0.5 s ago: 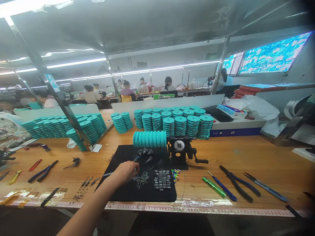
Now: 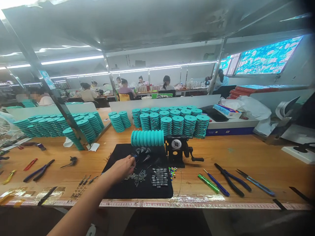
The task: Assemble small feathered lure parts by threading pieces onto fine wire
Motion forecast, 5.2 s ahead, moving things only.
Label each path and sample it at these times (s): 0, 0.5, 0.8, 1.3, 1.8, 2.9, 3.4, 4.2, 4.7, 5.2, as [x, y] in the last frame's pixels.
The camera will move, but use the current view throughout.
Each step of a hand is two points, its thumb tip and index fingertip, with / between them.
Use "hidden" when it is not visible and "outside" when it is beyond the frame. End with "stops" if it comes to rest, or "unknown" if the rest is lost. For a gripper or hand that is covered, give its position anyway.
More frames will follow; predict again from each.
left hand: [134, 167]/[134, 168] outside outside outside outside outside outside outside stops

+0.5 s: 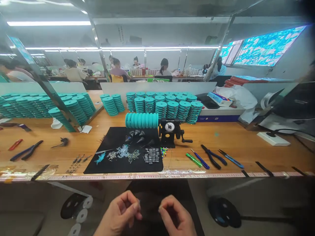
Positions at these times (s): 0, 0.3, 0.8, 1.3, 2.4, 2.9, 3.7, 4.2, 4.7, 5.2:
fine wire with small teal sleeve: [160, 208] [153, 211] [162, 220] [157, 217] [155, 218] stops
left hand: [139, 200]/[132, 207] [154, 214]/[145, 214] [162, 222]/[151, 220] [158, 221]/[158, 226] [152, 212]/[149, 204] [153, 213]/[149, 205] [155, 214]/[151, 208] [155, 214]/[150, 208] [154, 213]/[150, 208] [155, 215]/[152, 212]
right hand: [160, 207]/[160, 214] [160, 210]/[156, 216] [163, 210]/[162, 217] [159, 208]/[158, 214] [162, 222]/[159, 230] [162, 221]/[159, 228] [162, 221]/[160, 229] [161, 221]/[160, 230] [161, 221]/[160, 230] [160, 221]/[158, 227]

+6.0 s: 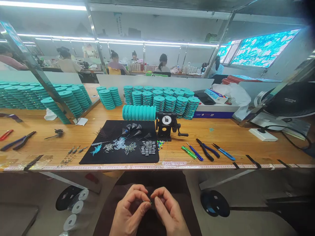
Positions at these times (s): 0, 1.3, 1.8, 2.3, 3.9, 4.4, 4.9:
fine wire with small teal sleeve: [151, 200] hidden hidden [152, 194] [156, 197] [157, 196] [155, 198]
left hand: [150, 200]/[148, 205] [110, 146]/[112, 149] [111, 136]/[110, 135] [115, 135]/[113, 134] [134, 216]/[142, 200] unknown

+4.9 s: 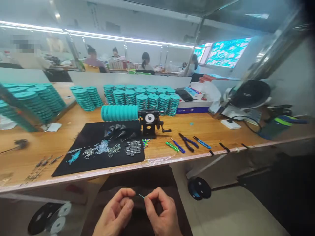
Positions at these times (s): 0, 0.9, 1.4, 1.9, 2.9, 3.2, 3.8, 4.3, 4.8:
fine wire with small teal sleeve: [141, 196] [132, 198] [132, 200] [134, 197] [138, 205] [141, 202] [143, 192] [142, 193] [145, 192]
right hand: [146, 198]/[147, 207] [137, 193]/[137, 202] [135, 196]/[135, 207] [136, 194]/[138, 207] [137, 202]/[139, 204] [141, 199]/[142, 204] [143, 193]/[145, 199] [143, 192]/[145, 199] [147, 188]/[147, 196]

